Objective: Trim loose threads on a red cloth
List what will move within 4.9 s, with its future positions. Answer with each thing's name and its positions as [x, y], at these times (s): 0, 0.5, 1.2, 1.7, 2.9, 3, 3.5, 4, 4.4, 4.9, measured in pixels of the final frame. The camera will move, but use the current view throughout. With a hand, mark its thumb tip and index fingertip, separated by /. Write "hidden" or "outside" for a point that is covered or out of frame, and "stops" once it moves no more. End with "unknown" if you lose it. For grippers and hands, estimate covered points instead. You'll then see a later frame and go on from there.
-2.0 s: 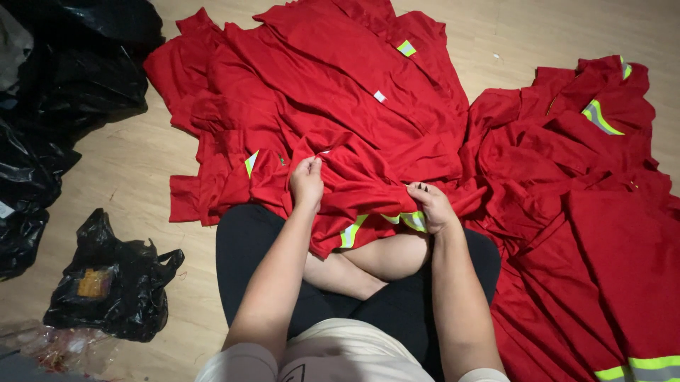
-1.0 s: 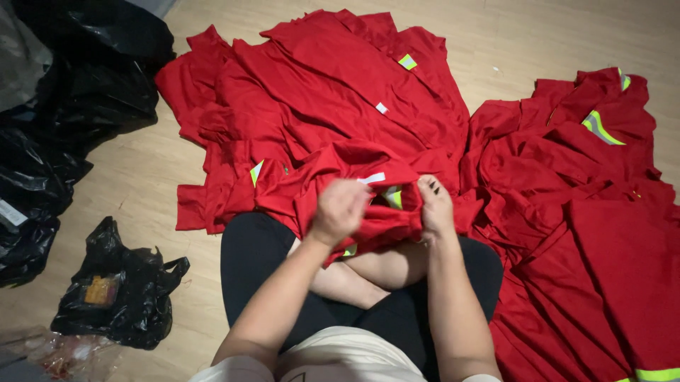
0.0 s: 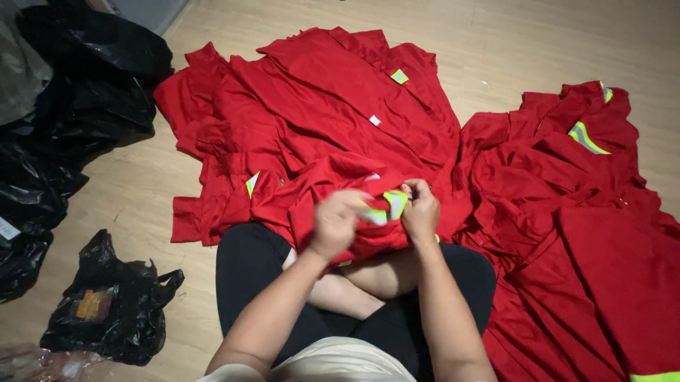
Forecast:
red work garment with reflective stripes: [374, 210] [359, 219] [364, 219] [366, 217] [369, 215] [368, 215] [364, 217] [357, 208] stops
black thread snips: [410, 193] [380, 206] [406, 198] [412, 200] hidden hidden [383, 216] [367, 216] stops
left hand: [361, 201]/[369, 206] [336, 194]/[344, 190] [359, 205]/[354, 193] [352, 198]/[352, 210] [358, 203]/[356, 213] [357, 202]/[353, 211] [359, 205]/[361, 207] [345, 202]/[348, 204] [352, 206]/[352, 210] [351, 206]/[352, 210]
right hand: [405, 187]/[405, 185] [369, 214]/[367, 199] [390, 199]/[392, 194] [396, 194]/[397, 189] [384, 219]/[383, 221] [378, 222]/[378, 224] [377, 223]/[376, 201] [365, 225]/[372, 213] [367, 223]/[370, 215] [367, 224]/[370, 219]

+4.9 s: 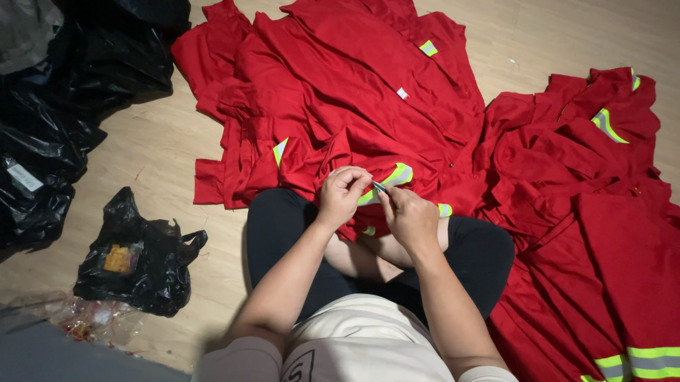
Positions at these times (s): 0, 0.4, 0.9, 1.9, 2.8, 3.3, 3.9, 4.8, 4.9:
red work garment with reflective stripes: [374, 178] [378, 185] [384, 187] [393, 179] [385, 190] [379, 189] [390, 192] [385, 189] [385, 184]
black thread snips: [381, 189] [402, 187] [430, 190] [458, 183] [432, 195] [403, 196] [435, 193] [432, 190] [440, 190]
left hand: [368, 176]/[369, 181] [373, 189]/[374, 187] [382, 211]/[368, 157] [403, 218]/[401, 220] [360, 161]/[366, 179] [356, 162]/[366, 175] [383, 170]/[375, 166] [373, 173]/[376, 181] [377, 169]/[380, 177]
right hand: [382, 196]/[385, 191] [389, 189]/[398, 190] [413, 192]/[415, 199] [444, 179]/[446, 174] [418, 185]/[424, 182] [400, 203]/[405, 199] [428, 194]/[406, 185] [406, 188]/[415, 179] [393, 202]/[394, 197]

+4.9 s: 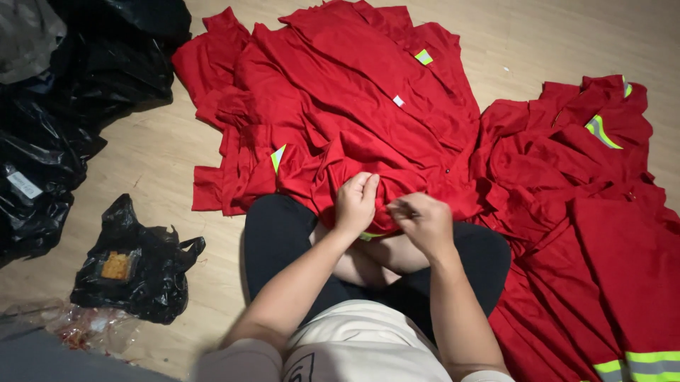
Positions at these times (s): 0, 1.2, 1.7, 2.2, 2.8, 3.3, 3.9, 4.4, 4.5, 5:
red work garment with reflective stripes: [382, 191] [391, 185] [398, 197] [393, 197] [387, 196] [386, 198] [393, 194] [386, 196] stops
black thread snips: [437, 197] [526, 197] [457, 200] [441, 207] [423, 199] [438, 196] [458, 193] [415, 212] [429, 213] [422, 199]
left hand: [374, 176]/[377, 184] [323, 164]/[324, 161] [412, 190]/[409, 167] [392, 177]/[392, 174] [381, 192]/[384, 162] [344, 173]/[350, 175] [410, 187]/[414, 180] [363, 168]/[370, 164] [376, 179]/[380, 173] [388, 191]/[390, 178]
right hand: [391, 208]/[391, 203] [500, 184]/[516, 189] [432, 194]/[437, 184] [422, 202]/[420, 194] [416, 201]/[413, 187] [442, 199]/[444, 190] [428, 194]/[439, 186] [404, 214]/[403, 206] [411, 205]/[410, 205] [407, 199]/[410, 196]

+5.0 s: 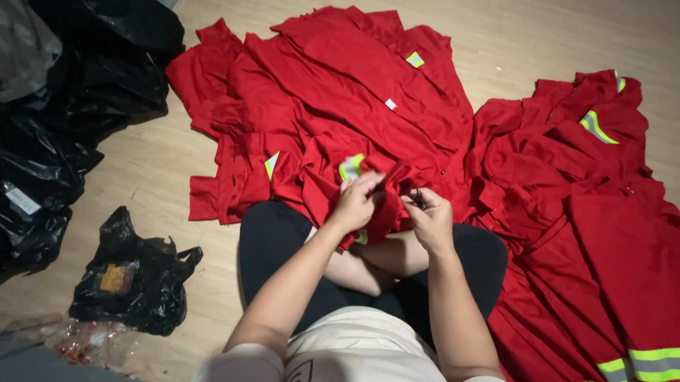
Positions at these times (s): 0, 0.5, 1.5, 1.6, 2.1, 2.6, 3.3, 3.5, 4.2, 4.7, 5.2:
black thread snips: [418, 198] [462, 205] [442, 217] [442, 216] [425, 207] [439, 208] [459, 208] [470, 214] [434, 219] [408, 209] [448, 194]
left hand: [384, 192]/[385, 180] [350, 186]/[353, 181] [379, 181]/[383, 181] [378, 179]/[384, 178] [402, 218]/[406, 214] [404, 219]/[409, 220] [373, 202]/[371, 180] [373, 199]/[382, 196] [361, 182]/[365, 177] [364, 185]/[374, 178] [352, 181]/[355, 170]
right hand: [403, 200]/[405, 196] [430, 198]/[441, 199] [421, 205]/[426, 209] [421, 204]/[424, 206] [417, 205]/[407, 192] [414, 209]/[407, 214] [445, 195]/[447, 192] [457, 201]/[455, 199] [427, 206]/[428, 202] [392, 203]/[397, 198] [436, 182]/[421, 176]

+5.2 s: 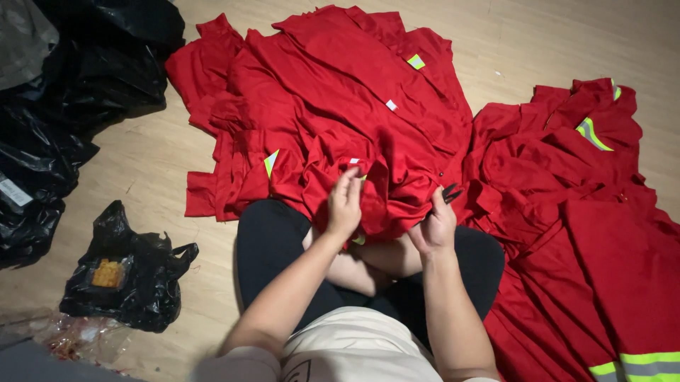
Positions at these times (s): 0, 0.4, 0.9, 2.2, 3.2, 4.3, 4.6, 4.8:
black thread snips: [448, 194] [437, 195] [417, 219] [490, 194] hidden [431, 229] [432, 219] [432, 218]
left hand: [353, 180]/[356, 169] [376, 176]/[366, 160] [384, 181]/[373, 168] [379, 218]/[386, 188] [338, 191]/[349, 191] [373, 184]/[379, 178] [377, 177]/[381, 178] [378, 177]/[380, 179]
right hand: [437, 182]/[423, 176] [423, 188]/[425, 181] [412, 217]/[394, 198] [472, 183]/[480, 186] [429, 227]/[427, 225] [424, 229]/[423, 219] [417, 214]/[424, 223] [417, 214]/[425, 220]

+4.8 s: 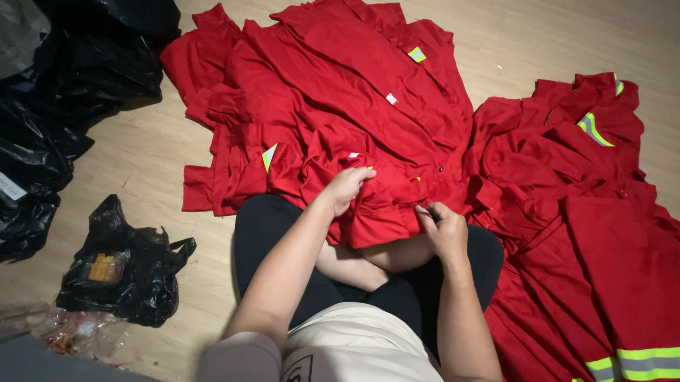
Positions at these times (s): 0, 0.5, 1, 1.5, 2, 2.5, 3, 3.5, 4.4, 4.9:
black thread snips: [432, 213] [434, 211] [437, 209] [449, 204] [438, 204] [521, 181] [473, 179] [463, 183] [495, 183] [467, 166]
left hand: [379, 172]/[380, 174] [375, 181]/[384, 170] [376, 181]/[382, 169] [372, 177]/[377, 167] [395, 201]/[405, 187] [348, 193]/[349, 190] [321, 162]/[321, 162] [383, 217]/[369, 178] [357, 207]/[351, 186] [381, 190]/[363, 183]
right hand: [418, 210]/[425, 215] [422, 209]/[428, 211] [423, 204]/[426, 206] [430, 201]/[431, 210] [417, 215]/[428, 183] [482, 177]/[488, 171] [456, 173]/[458, 172] [436, 185]/[446, 191] [487, 170]/[505, 160] [451, 161]/[455, 146]

